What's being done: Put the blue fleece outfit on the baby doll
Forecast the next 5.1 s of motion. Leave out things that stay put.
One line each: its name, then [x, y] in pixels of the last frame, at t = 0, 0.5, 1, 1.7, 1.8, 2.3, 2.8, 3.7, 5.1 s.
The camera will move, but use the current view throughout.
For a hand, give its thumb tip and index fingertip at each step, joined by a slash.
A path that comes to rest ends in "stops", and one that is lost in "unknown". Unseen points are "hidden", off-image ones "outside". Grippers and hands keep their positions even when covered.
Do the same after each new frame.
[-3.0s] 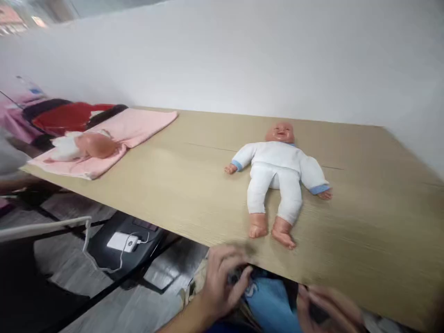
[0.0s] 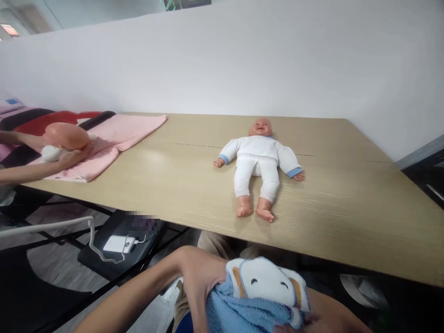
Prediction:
blue fleece overalls with elephant bib: [257, 301] [263, 292] [260, 253] [254, 220] [252, 221] [249, 224] [250, 210] [253, 187] [272, 188]
left hand: outside [234, 317]/[227, 318] [248, 275]/[259, 242] [236, 220]/[237, 212] [234, 219]/[234, 209] [232, 214]/[232, 204] [236, 205]/[240, 192] [238, 185]/[239, 187] [278, 178]/[280, 183]

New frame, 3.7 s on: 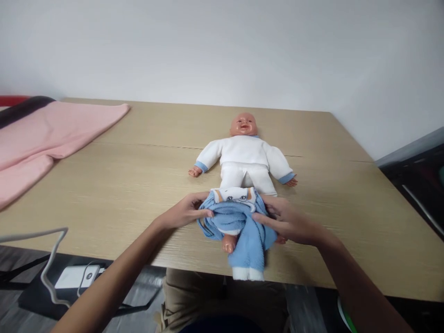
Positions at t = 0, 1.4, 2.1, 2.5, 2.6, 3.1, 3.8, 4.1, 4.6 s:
blue fleece overalls with elephant bib: [237, 220] [261, 225] [260, 215] [263, 217] [265, 221] [262, 236] [261, 239] [260, 232] [252, 219]
left hand: [218, 211]/[220, 208] [270, 204]/[271, 206] [263, 208]/[259, 208] [272, 199]/[262, 212] [273, 225]/[264, 224] [260, 226]/[260, 209] [255, 230]/[260, 208] [262, 226]/[266, 206] [257, 216]/[253, 212]
right hand: [252, 214]/[250, 213] [277, 226]/[255, 207] [280, 223]/[264, 224] [299, 233]/[274, 224] [280, 238]/[271, 222] [272, 237]/[273, 219] [281, 240]/[280, 231] [277, 231]/[284, 218] [271, 224]/[274, 213]

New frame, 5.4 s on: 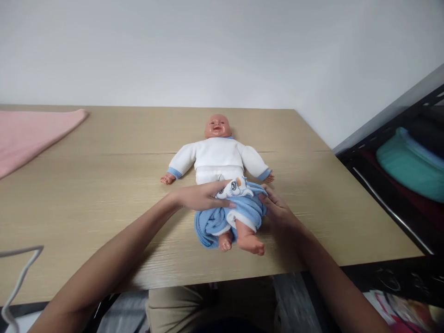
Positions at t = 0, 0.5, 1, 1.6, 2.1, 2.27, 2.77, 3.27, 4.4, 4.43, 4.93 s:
blue fleece overalls with elephant bib: [232, 211] [231, 209] [226, 201] [221, 189] [223, 189] [224, 187] [221, 173] [223, 178] [222, 184] stops
left hand: [239, 206]/[243, 196] [223, 206]/[216, 193] [197, 188]/[195, 192] [198, 163]/[195, 169] [199, 168]/[195, 175] [196, 161]/[196, 165] [199, 147]/[195, 154] unknown
right hand: [258, 193]/[254, 194] [249, 180]/[248, 180] [236, 174]/[238, 175] [232, 160]/[235, 162] [240, 170]/[242, 175] [245, 160]/[245, 166] [237, 145]/[239, 151] [246, 152]/[238, 153] [240, 151]/[241, 156] [239, 151]/[240, 156] [246, 152]/[246, 149]

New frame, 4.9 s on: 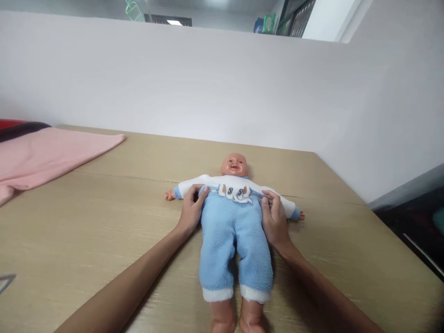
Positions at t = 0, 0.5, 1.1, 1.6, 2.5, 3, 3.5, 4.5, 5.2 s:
left hand: [208, 187]/[209, 191] [203, 188]/[204, 191] [204, 199]/[205, 196] [191, 190]/[193, 191] [208, 175]/[204, 179] unknown
right hand: [265, 198]/[264, 193] [199, 187]/[193, 188] [216, 181]/[202, 175] [215, 180]/[203, 179] [220, 185]/[223, 177] [232, 178]/[236, 177] [236, 179]/[240, 178] [267, 197]/[267, 196] [292, 215]/[300, 199]

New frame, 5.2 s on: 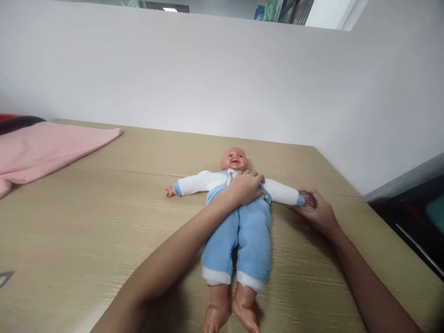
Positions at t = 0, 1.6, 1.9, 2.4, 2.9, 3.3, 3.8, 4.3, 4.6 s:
left hand: [263, 192]/[262, 183] [259, 175]/[256, 175] [253, 172]/[252, 174] [247, 169]/[251, 168] [239, 173]/[247, 170] [246, 173]/[248, 170] [210, 188]/[211, 191] [207, 188]/[206, 192] [212, 190]/[210, 196]

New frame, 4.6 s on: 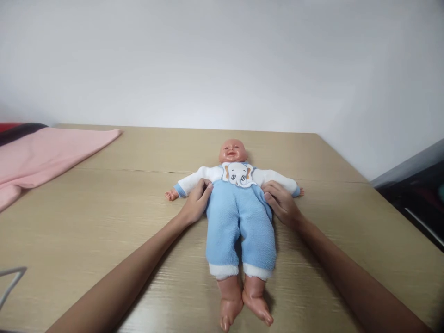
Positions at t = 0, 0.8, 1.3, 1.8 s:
left hand: [212, 184]/[211, 190] [209, 183]/[209, 187] [204, 183]/[207, 178] [264, 194]/[266, 170]
right hand: [263, 192]/[262, 198] [259, 186]/[260, 189] [282, 193]/[285, 176] [285, 192]/[295, 177]

